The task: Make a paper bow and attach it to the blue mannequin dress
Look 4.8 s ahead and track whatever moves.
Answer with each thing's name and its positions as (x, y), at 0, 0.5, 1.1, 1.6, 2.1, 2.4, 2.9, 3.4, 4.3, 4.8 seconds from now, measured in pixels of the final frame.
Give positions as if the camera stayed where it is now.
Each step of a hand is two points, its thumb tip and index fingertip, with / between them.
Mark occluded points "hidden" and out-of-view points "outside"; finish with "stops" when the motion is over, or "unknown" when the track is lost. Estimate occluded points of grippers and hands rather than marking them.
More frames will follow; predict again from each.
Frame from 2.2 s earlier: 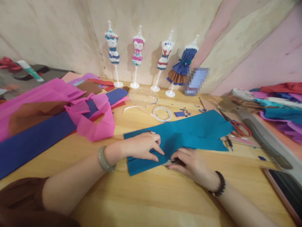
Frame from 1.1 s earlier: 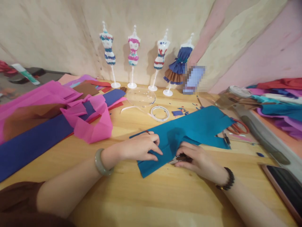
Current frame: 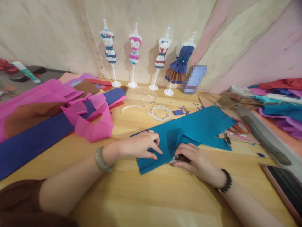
metal thread snips: (179, 160) (180, 159) (178, 161) (176, 162) (175, 162) (174, 162) (174, 162) stops
right hand: (174, 164)/(175, 158) (175, 163)/(176, 158) (173, 165)/(174, 159) (171, 167)/(172, 160) (170, 168)/(172, 161) (169, 168)/(171, 161) (169, 168)/(171, 161) (167, 169)/(170, 162) (165, 170)/(168, 163) (165, 169)/(168, 163)

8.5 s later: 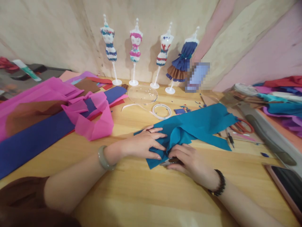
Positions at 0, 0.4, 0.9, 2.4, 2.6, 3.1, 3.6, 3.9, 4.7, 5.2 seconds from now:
left hand: (160, 160)/(164, 154) (160, 160)/(164, 154) (160, 160)/(163, 155) (162, 158)/(165, 151) (162, 158)/(165, 151) (165, 157)/(166, 151) (165, 157)/(167, 151) (165, 156)/(167, 151) (166, 157)/(168, 151) (162, 161)/(167, 151)

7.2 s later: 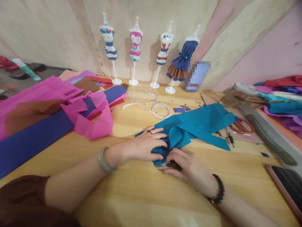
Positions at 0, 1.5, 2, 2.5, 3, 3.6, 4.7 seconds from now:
wide teal paper sheet: (186, 122) (186, 122) (182, 120) (174, 126) (170, 127) (142, 123) hidden
narrow teal paper strip: (184, 134) (185, 134) (178, 130) (175, 132) (177, 133) (179, 131) (175, 133)
metal thread snips: (170, 166) (171, 167) (167, 175) (169, 171) stops
left hand: (163, 160)/(167, 151) (163, 158)/(167, 150) (152, 160)/(161, 146) (150, 131)/(149, 122) (146, 132)/(145, 129) (107, 112)/(112, 102) unknown
right hand: (164, 170)/(168, 165) (165, 172)/(168, 166) (164, 184)/(164, 171) (185, 137)/(178, 132) (186, 133)/(179, 130) (196, 134)/(189, 129) (185, 141)/(181, 135)

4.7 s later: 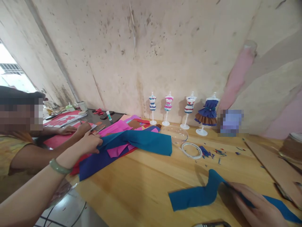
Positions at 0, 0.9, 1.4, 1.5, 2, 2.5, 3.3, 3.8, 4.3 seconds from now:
narrow teal paper strip: (216, 180) (215, 178) (224, 179) (222, 179) (208, 170) (206, 172) (204, 176) (206, 167) (211, 175)
right hand: (232, 195)/(227, 187) (237, 187)/(225, 179) (248, 187)/(236, 173) (248, 187)/(236, 173) (243, 190)/(231, 173) (219, 181)/(211, 169) (190, 170)/(194, 176) (228, 170)/(229, 169) unknown

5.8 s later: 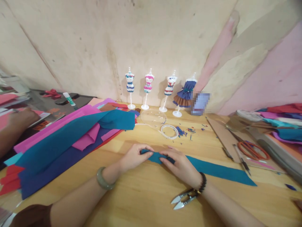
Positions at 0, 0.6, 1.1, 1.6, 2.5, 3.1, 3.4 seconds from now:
left hand: (152, 154)/(154, 153) (150, 150)/(151, 147) (149, 149)/(149, 147) (147, 148)/(148, 147) (146, 149)/(145, 142) (142, 143)/(142, 141) (139, 142)/(138, 141)
right hand: (161, 159)/(157, 155) (166, 154)/(162, 154) (167, 155)/(163, 156) (168, 154)/(162, 155) (167, 156)/(163, 152) (168, 155)/(166, 155) (170, 156)/(170, 158)

